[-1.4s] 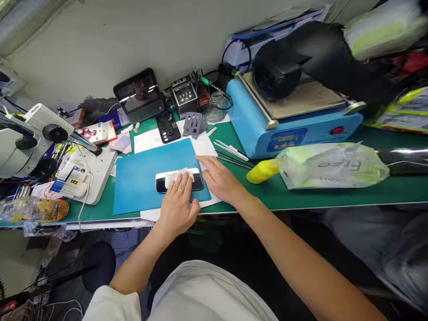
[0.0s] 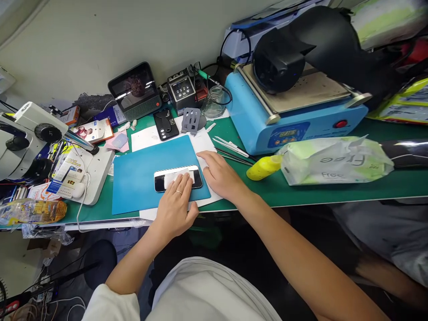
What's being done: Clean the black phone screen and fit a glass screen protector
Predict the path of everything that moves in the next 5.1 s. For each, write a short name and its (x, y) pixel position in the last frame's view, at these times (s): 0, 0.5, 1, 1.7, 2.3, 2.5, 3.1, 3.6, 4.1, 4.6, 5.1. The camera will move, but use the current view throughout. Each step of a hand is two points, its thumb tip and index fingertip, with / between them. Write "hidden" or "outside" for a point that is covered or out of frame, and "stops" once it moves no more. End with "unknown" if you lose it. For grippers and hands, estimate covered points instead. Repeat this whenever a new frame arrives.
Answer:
white cleaning wipe: (177, 177) (178, 181) (177, 180) (182, 177) (181, 179) (181, 178) (174, 171) (175, 172) (153, 190) stops
left hand: (192, 202)/(192, 179) (193, 207)/(195, 184) (196, 203)/(198, 181) (199, 199)/(201, 179) (196, 201)/(200, 181) (196, 197)/(199, 177) (192, 188)/(191, 171) (194, 191)/(193, 171) (172, 203)/(170, 184) (175, 201)/(169, 183) (172, 204)/(169, 186)

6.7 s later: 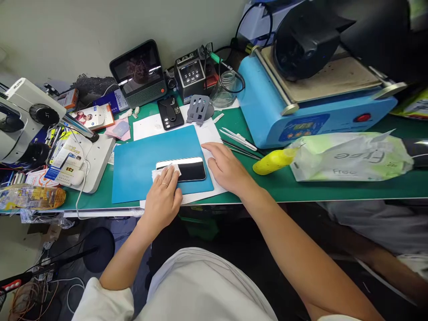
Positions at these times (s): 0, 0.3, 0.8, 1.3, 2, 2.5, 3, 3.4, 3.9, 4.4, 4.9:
white cleaning wipe: (164, 170) (157, 170) (154, 174) (153, 174) (161, 172) (161, 174) (163, 172) (163, 172) (163, 170) (166, 170) (166, 171)
left hand: (177, 188)/(178, 170) (172, 186)/(168, 170) (176, 189)/(167, 172) (170, 188)/(166, 172) (164, 187)/(166, 171) (163, 187)/(167, 172) (164, 188)/(167, 172) stops

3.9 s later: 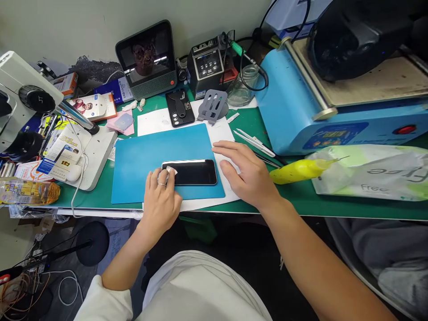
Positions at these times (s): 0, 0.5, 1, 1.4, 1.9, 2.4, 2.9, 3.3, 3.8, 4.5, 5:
white cleaning wipe: (169, 171) (172, 171) (173, 172) (171, 171) (170, 177) (203, 164) (206, 162) (205, 162) (194, 162) (195, 165) (209, 177)
left hand: (172, 190)/(175, 171) (171, 189)/(176, 171) (172, 190)/(176, 172) (168, 189)/(173, 173) (169, 192)/(174, 174) (203, 179)/(206, 164) (203, 177)/(208, 162) (203, 179)/(205, 164) (195, 175)/(198, 162) (195, 179)/(198, 164) (208, 193)/(212, 177)

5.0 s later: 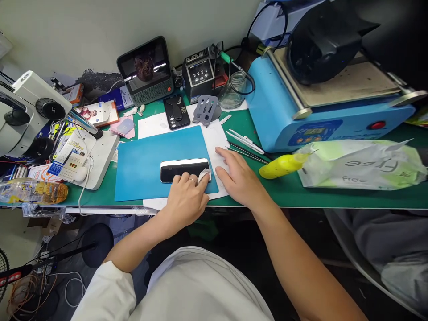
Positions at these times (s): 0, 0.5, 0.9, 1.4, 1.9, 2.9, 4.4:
white cleaning wipe: (205, 175) (193, 174) (201, 172) (153, 151) (153, 158) (157, 151) (156, 152)
clear glass screen protector: hidden hidden hidden (188, 173) (188, 173) (178, 172) (176, 173)
left hand: (203, 189)/(208, 174) (188, 186)/(192, 178) (201, 184)/(200, 182) (150, 157)/(156, 160) (161, 182)/(163, 159) (164, 184)/(160, 168) (166, 186)/(159, 170)
right hand: (218, 166)/(213, 148) (219, 166)/(213, 148) (218, 167)/(210, 152) (214, 169)/(208, 155) (165, 183)/(162, 169) stops

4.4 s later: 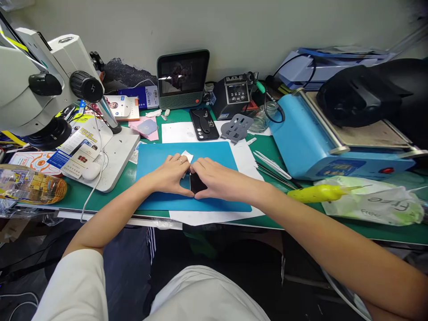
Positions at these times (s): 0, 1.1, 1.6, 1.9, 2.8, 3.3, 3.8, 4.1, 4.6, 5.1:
white cleaning wipe: (187, 157) (185, 161) (178, 153) (193, 169) (205, 168) (203, 174) (209, 181) (196, 172) (213, 168) (242, 178)
clear glass screen protector: (197, 183) (215, 162) (212, 162) (218, 161) stops
left hand: (195, 196)/(187, 177) (188, 160)/(185, 163) (174, 152)/(172, 156) (190, 169)/(186, 173) (222, 206)/(210, 172) (221, 210)/(206, 182) (230, 218)/(212, 189) (218, 203)/(198, 178) (238, 203)/(216, 173) (274, 226)/(245, 186)
right hand: (197, 195)/(193, 180) (202, 151)/(212, 161) (236, 168)/(224, 165) (264, 194)/(251, 189) (253, 196)/(246, 180) (252, 197)/(245, 180) (251, 197)/(244, 181) (250, 198)/(243, 182) (249, 197)/(245, 176) (262, 192)/(251, 172)

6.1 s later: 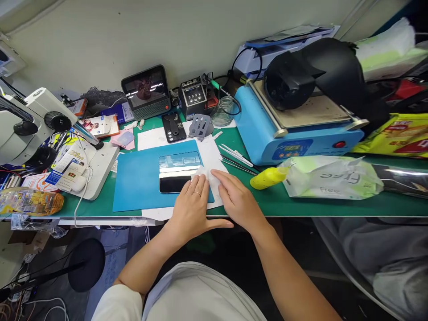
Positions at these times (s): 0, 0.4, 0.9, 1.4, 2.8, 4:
white cleaning wipe: (201, 175) (162, 181) (170, 170) (198, 179) (168, 178) (203, 182)
left hand: (238, 228)/(210, 180) (182, 212)/(169, 187) (197, 198)/(179, 173) (219, 216)/(205, 186) (184, 204)/(176, 183) (232, 229)/(211, 190)
right hand: (221, 185)/(208, 171) (214, 189)/(203, 178) (213, 189)/(202, 178) (219, 187)/(205, 175) (218, 189)/(205, 177) (220, 187)/(208, 172)

